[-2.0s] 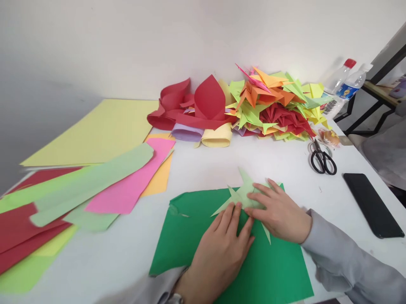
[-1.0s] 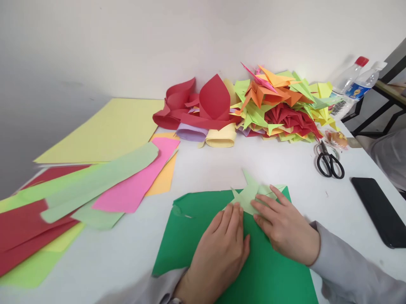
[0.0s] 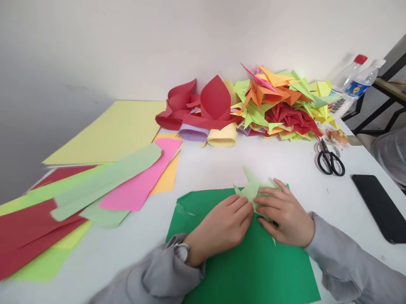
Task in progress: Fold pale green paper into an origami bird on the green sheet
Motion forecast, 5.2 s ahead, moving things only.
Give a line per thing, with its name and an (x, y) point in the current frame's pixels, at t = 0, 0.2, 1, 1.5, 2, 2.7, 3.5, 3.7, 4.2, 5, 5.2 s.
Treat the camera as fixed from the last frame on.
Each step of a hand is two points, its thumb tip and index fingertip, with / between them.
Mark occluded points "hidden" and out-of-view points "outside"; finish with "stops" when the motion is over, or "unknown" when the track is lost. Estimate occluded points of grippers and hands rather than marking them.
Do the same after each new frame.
left hand: (253, 216)/(250, 216) (253, 215)/(248, 216) (249, 212)/(255, 209) (247, 213)/(249, 206) (250, 214)/(251, 209) (250, 218)/(254, 213) (243, 209)/(248, 208) (242, 207)/(248, 207) (241, 204)/(245, 203) (248, 214)/(252, 210) (241, 206)/(245, 207)
right hand: (260, 218)/(255, 215) (260, 217)/(255, 213) (261, 212)/(257, 211) (256, 213)/(256, 212) (259, 206)/(258, 213) (266, 213)/(262, 216) (272, 204)/(267, 208) (272, 204)/(266, 208) (271, 202)/(267, 210) (263, 212)/(258, 214) (266, 206)/(262, 210)

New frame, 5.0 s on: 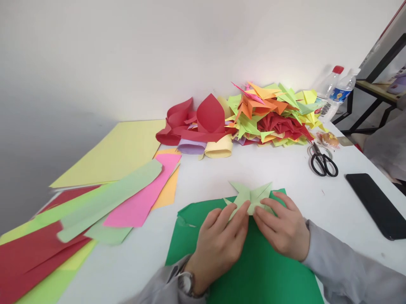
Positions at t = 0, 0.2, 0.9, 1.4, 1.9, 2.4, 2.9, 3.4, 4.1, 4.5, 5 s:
left hand: (245, 221)/(250, 216) (239, 214)/(243, 215) (242, 214)/(245, 210) (238, 216)/(245, 215) (233, 218)/(234, 209) (232, 215)/(233, 225) (235, 219)/(235, 224) (233, 217)/(238, 223) (236, 222)/(232, 230) (242, 228)/(244, 221) (238, 223)/(240, 222)
right hand: (260, 218)/(256, 220) (263, 212)/(259, 216) (262, 213)/(257, 214) (262, 211)/(260, 216) (251, 235)/(254, 219) (252, 233)/(245, 218) (250, 236)/(245, 221) (256, 226)/(252, 224) (258, 226)/(259, 225) (257, 227)/(261, 230) (259, 220)/(255, 222)

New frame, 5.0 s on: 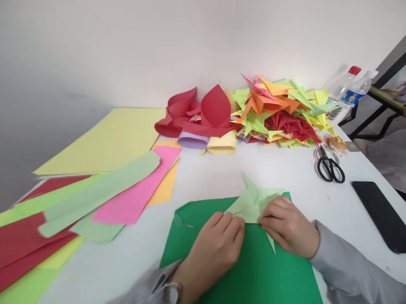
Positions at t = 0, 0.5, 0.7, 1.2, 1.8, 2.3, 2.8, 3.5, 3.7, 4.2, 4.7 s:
left hand: (241, 227)/(242, 225) (244, 217)/(248, 223) (242, 219)/(247, 224) (242, 215)/(243, 220) (242, 211)/(237, 215) (241, 212)/(236, 215) (242, 210)/(236, 215) (236, 208)/(230, 212) (230, 205)/(225, 210) (239, 216)/(245, 214) (252, 242)/(250, 220)
right hand: (263, 225)/(258, 226) (261, 219)/(258, 223) (260, 219)/(260, 221) (260, 220)/(260, 220) (259, 219)/(251, 217) (263, 219)/(250, 223) (265, 220)/(249, 224) (264, 222)/(250, 225) (264, 222)/(250, 224) (263, 222)/(249, 225) (261, 220)/(251, 221)

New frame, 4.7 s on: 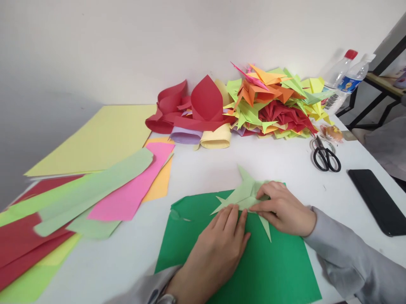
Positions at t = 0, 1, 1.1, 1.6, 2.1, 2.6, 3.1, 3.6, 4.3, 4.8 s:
left hand: (248, 232)/(247, 212) (252, 238)/(252, 213) (254, 239)/(253, 214) (256, 240)/(254, 213) (259, 244)/(249, 213) (258, 246)/(249, 213) (259, 246)/(249, 213) (260, 244)/(248, 212) (256, 239)/(243, 213) (248, 233)/(231, 212)
right hand: (257, 211)/(247, 212) (257, 211)/(250, 212) (257, 210)/(250, 212) (257, 211)/(250, 212) (258, 210)/(250, 213) (260, 221)/(255, 216) (259, 221)/(253, 215) (259, 223)/(259, 218) (248, 235)/(248, 210) (250, 235)/(248, 210)

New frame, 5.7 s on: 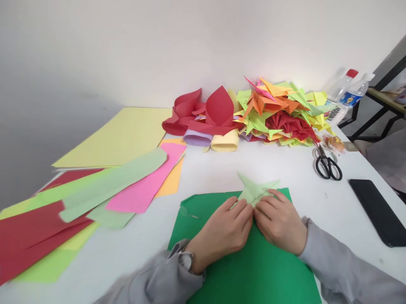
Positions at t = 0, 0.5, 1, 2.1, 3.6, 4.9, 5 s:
left hand: (252, 216)/(249, 219) (246, 212)/(244, 218) (238, 209)/(243, 210) (247, 218)/(250, 222) (246, 218)/(246, 217) (236, 213)/(250, 214) (237, 216)/(252, 214)
right hand: (256, 213)/(257, 219) (258, 216)/(258, 219) (267, 206)/(262, 206) (258, 220)/(255, 221) (258, 212)/(255, 210) (252, 201)/(262, 201) (252, 201)/(261, 200)

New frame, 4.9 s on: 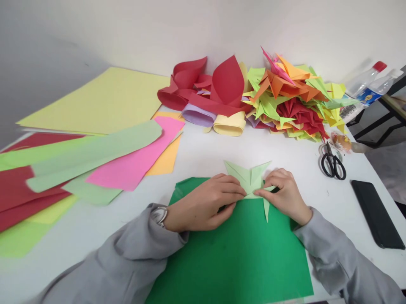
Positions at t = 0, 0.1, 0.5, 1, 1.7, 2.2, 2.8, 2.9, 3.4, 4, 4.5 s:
left hand: (237, 202)/(252, 204) (238, 205)/(254, 204) (237, 204)/(250, 204) (235, 199)/(249, 204) (234, 201)/(252, 204) (238, 206)/(245, 205) (244, 213)/(239, 217) (245, 211)/(240, 216) (242, 215)/(236, 217) (243, 214)/(240, 214) (250, 218)/(256, 209)
right hand: (253, 191)/(263, 192) (253, 191)/(263, 191) (254, 191)/(264, 192) (254, 190)/(263, 192) (254, 190)/(263, 192) (255, 191)/(263, 192) (256, 192)/(260, 176) (255, 195)/(257, 178) (260, 195)/(254, 178) (262, 195)/(255, 177) (259, 194)/(255, 175)

